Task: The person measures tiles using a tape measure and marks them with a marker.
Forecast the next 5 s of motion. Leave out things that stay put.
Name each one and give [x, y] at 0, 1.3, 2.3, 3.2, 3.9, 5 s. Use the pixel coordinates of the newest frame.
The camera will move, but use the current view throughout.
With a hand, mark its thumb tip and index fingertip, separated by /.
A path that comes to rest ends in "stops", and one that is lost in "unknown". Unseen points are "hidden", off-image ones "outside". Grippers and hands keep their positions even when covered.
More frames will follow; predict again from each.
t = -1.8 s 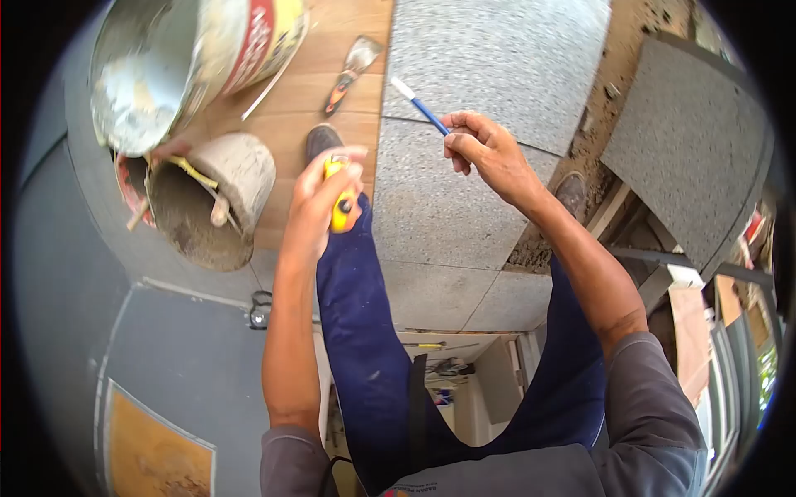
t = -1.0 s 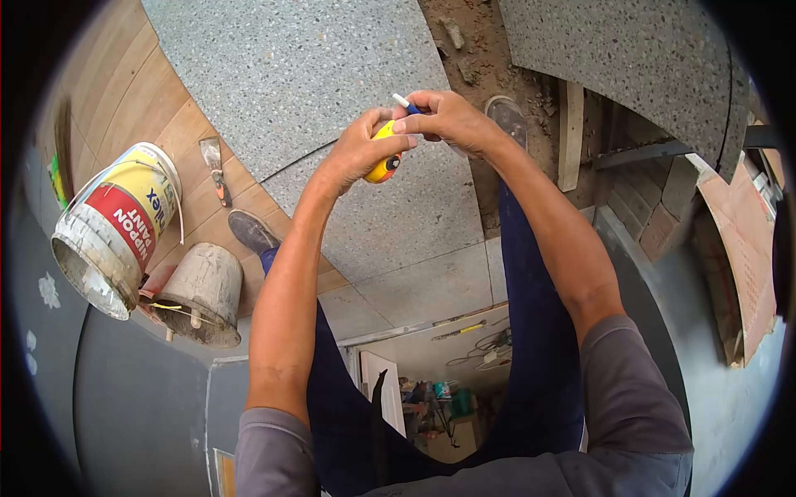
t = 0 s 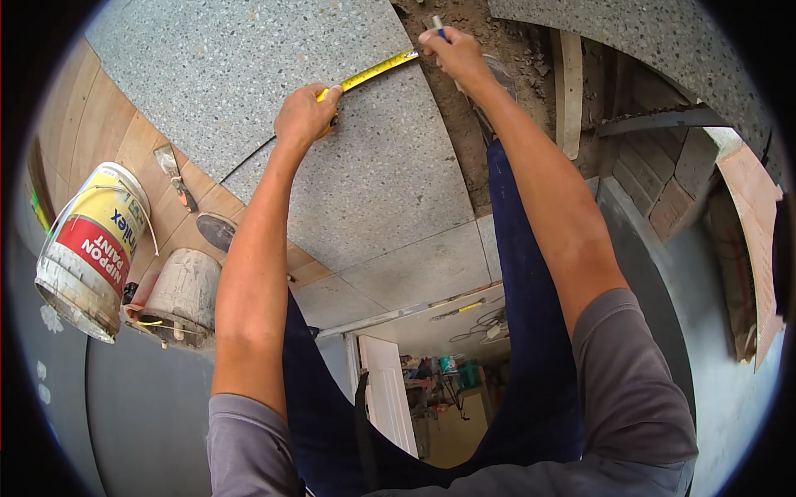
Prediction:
yellow tape measure: [327, 107] [295, 102] [318, 100] [322, 104] stops
blue pen with white end: [443, 34] [413, 41] [434, 39] [426, 33] [445, 28] [425, 29]
small translucent pen cap: hidden [367, 92] [345, 145] stops
left hand: [338, 88]/[328, 102] [362, 110]/[354, 112] [327, 106]/[325, 74] [332, 113]/[333, 83] stops
right hand: [424, 41]/[427, 45] [414, 22]/[414, 38] [416, 51]/[423, 51] [414, 49]/[419, 52] [421, 27]/[420, 35] [404, 36]/[406, 44]

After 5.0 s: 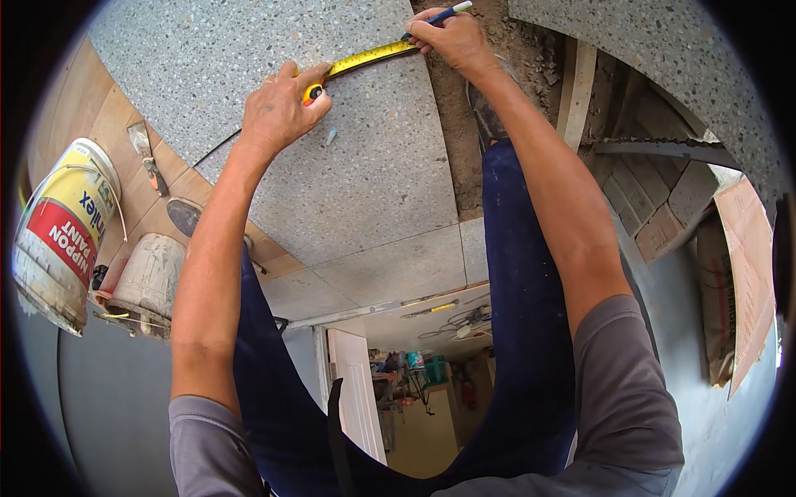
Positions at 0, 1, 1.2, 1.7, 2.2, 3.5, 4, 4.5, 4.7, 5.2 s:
yellow tape measure: [312, 91] [295, 64] outside hidden hidden hidden hidden [167, 149] [172, 218] [178, 254]
blue pen with white end: [439, 19] outside outside hidden hidden hidden hidden [334, 88] [338, 132] [324, 130]
left hand: [318, 95]/[324, 67] [307, 69]/[314, 43] outside unknown
right hand: [415, 22]/[415, 32] outside/[430, 4] outside unknown

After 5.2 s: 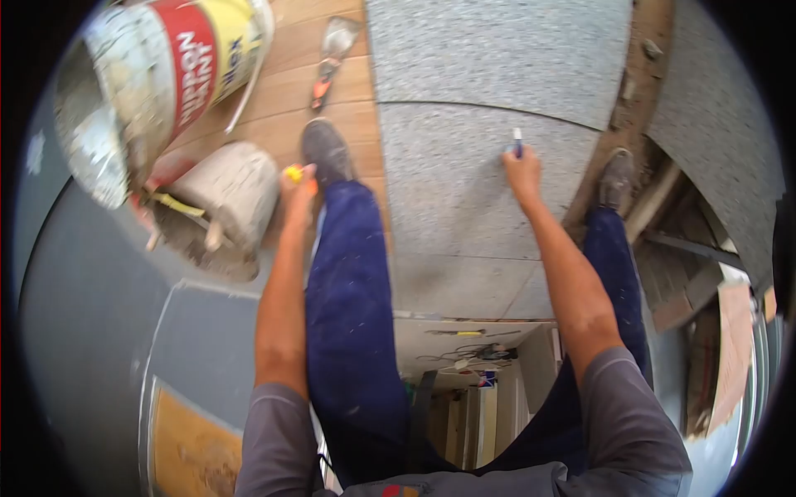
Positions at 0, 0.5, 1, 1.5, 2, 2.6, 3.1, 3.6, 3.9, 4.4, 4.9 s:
blue pen with white end: [517, 147] [514, 145] [614, 191] hidden hidden hidden hidden [609, 212] [592, 173] [591, 156] [589, 146]
long mortar-crusted metal straightedge: [703, 250] [703, 250] [703, 250] [703, 250] [771, 241] hidden hidden outside [517, 11] outside outside
left hand: [314, 166]/[299, 165] [298, 166]/[273, 169] [407, 143]/[392, 137] [534, 187]/[514, 173] [681, 236]/[662, 208] unknown
right hand: [507, 154]/[513, 157] [513, 155]/[517, 157] [614, 202]/[612, 203] unknown

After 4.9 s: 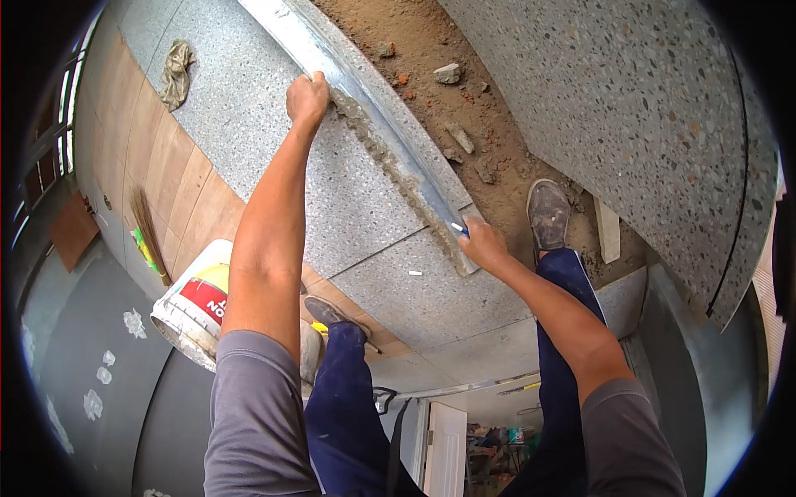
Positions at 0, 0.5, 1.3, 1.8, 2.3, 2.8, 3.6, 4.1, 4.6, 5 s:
blue pen with white end: [461, 230] [464, 223] [464, 225] [463, 224] [465, 223] [466, 222] [473, 226] [442, 268] [397, 311] [400, 323]
long mortar-crusted metal straightedge: [357, 106] [357, 108] [355, 110] [373, 127] [384, 141] [385, 142] [390, 165] [301, 239] stops
left hand: [318, 72]/[312, 86] [321, 77]/[310, 88] [322, 78]/[312, 88] [321, 75]/[310, 87] [318, 76]/[315, 92] [318, 75]/[316, 91] [314, 87]/[306, 110] [367, 290]/[362, 290] [345, 356]/[349, 358] [395, 355]/[398, 356]
right hand: [463, 236]/[466, 221] [463, 228]/[466, 210] [461, 228]/[466, 209] [461, 229]/[464, 209] [463, 228]/[465, 215] [464, 226]/[466, 219] [462, 226]/[473, 216] [437, 269]/[452, 267] [401, 311]/[417, 306] [409, 321]/[426, 317]

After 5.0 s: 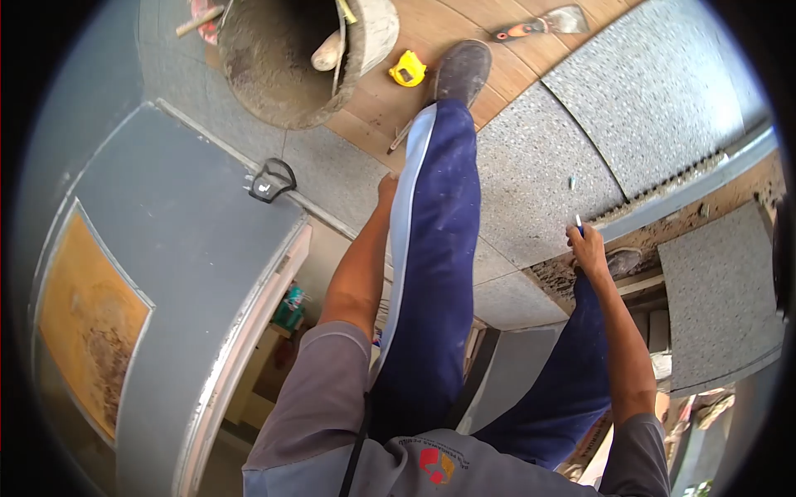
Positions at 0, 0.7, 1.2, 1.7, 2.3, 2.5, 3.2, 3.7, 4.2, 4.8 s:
blue pen with white end: [580, 227] [561, 124] [582, 175] [565, 105] [587, 82] [586, 79] [475, 24] [473, 31] stops
small translucent pen cap: [572, 183] hidden hidden [556, 90] [547, 87] [543, 84] [462, 42] hidden hidden hidden
white marker: [399, 138] [389, 119] [499, 70] [545, 73] [542, 67] [538, 63] [446, 32] [569, 84] [686, 223] [700, 283]
black marker cap: [389, 152] hidden hidden hidden hidden hidden hidden [524, 83] [660, 205] [685, 272]
left hand: [405, 175]/[403, 177] [389, 130]/[388, 129] [500, 81]/[487, 77] [552, 101]/[542, 93] [548, 92]/[541, 93] [544, 90]/[537, 85] [461, 47]/[452, 45] [547, 92]/[548, 77] [660, 218]/[664, 209] [688, 282]/[678, 284]
right hand: [571, 226]/[573, 235] [557, 130]/[558, 134] [575, 172]/[580, 173] [571, 88]/[565, 96] [609, 72]/[591, 80] [606, 68]/[590, 79] [495, 25]/[489, 41] [583, 89]/[570, 92] [696, 231]/[685, 223] [707, 278]/[697, 281]

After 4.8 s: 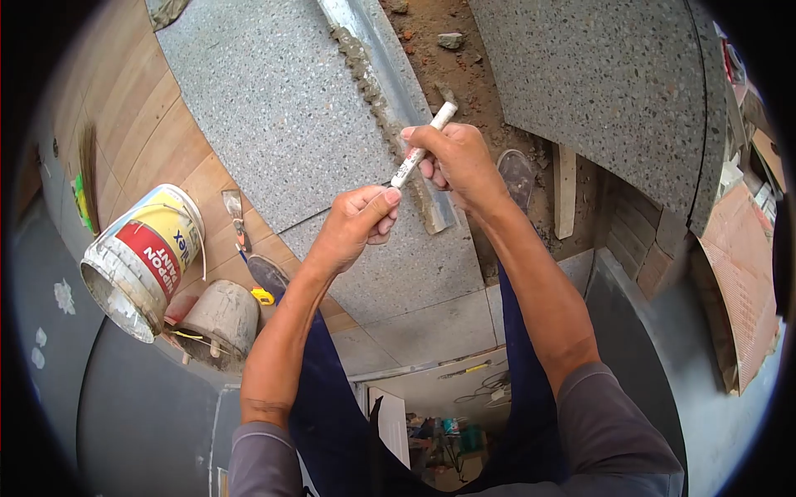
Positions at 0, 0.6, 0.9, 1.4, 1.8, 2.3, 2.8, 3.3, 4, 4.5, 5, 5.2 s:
long mortar-crusted metal straightedge: [379, 75] [379, 75] [379, 75] [379, 75] [379, 75] [379, 75] [379, 75] [379, 75] [379, 75] [379, 75] [373, 41] [372, 45]
white marker: [423, 145] [486, 34] outside outside outside [398, 15] [450, 144] [476, 168] [439, 157] [341, 190] [247, 260] [250, 258]
black marker cap: [389, 188] [390, 133] [390, 115] [390, 88] [389, 89] [391, 89] hidden hidden [385, 181] [317, 219] [262, 271] [252, 281]
left hand: [394, 191]/[393, 215] [395, 132]/[384, 132] [390, 96]/[380, 95] [392, 92]/[384, 88] [391, 93]/[383, 87] [391, 93]/[383, 87] [392, 93]/[382, 87] [399, 95]/[387, 88] [397, 194]/[392, 182] [325, 223]/[318, 221] [251, 277]/[253, 283] [256, 282]/[247, 284]
right hand: [409, 132]/[415, 155] [470, 27]/[466, 35] outside outside outside [391, 15]/[391, 13] [448, 146]/[445, 138] [476, 168]/[471, 165] [438, 143]/[434, 161] [357, 168]/[364, 192] [411, 151]/[434, 148] [423, 153]/[437, 153]

